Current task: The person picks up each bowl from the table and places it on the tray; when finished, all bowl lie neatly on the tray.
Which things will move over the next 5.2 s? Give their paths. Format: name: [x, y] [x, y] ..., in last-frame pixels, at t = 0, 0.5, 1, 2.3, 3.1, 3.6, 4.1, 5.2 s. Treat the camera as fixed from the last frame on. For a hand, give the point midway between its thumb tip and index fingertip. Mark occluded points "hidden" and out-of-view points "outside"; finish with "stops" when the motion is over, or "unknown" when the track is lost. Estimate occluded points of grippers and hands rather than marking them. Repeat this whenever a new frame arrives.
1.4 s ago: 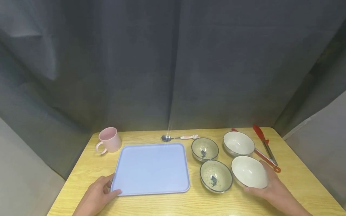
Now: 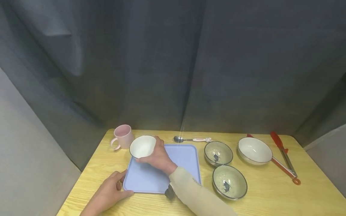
white bowl with dark rim: [255, 151] [255, 151] [255, 151] [253, 150] [256, 149] [236, 140] [182, 142] [172, 148]
right hand: [152, 146] [151, 149] [157, 141] [260, 148] [263, 148] [244, 140] [192, 141] [181, 148]

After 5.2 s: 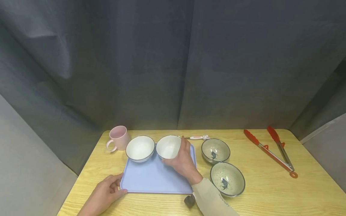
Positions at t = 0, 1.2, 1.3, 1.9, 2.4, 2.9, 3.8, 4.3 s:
gray-green bowl with blue fish design: [228, 179] [228, 179] [228, 179] [227, 179] [226, 179] [199, 179] [138, 177] [136, 177]
right hand: [178, 147] [231, 165] [237, 169] [235, 179] [233, 179] [205, 178] [146, 175] [146, 175]

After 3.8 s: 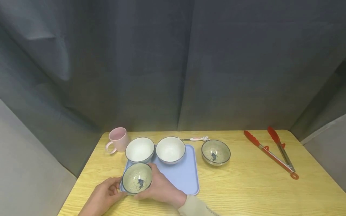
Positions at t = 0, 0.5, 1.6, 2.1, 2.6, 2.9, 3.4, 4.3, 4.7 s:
gray-green bowl with blue fish design: [216, 153] [216, 153] [216, 153] [216, 153] [216, 152] [216, 153] [207, 154] [173, 180] [171, 180]
right hand: [146, 177] [145, 177] [225, 142] [227, 149] [223, 152] [222, 153] [213, 154] [182, 178] [180, 177]

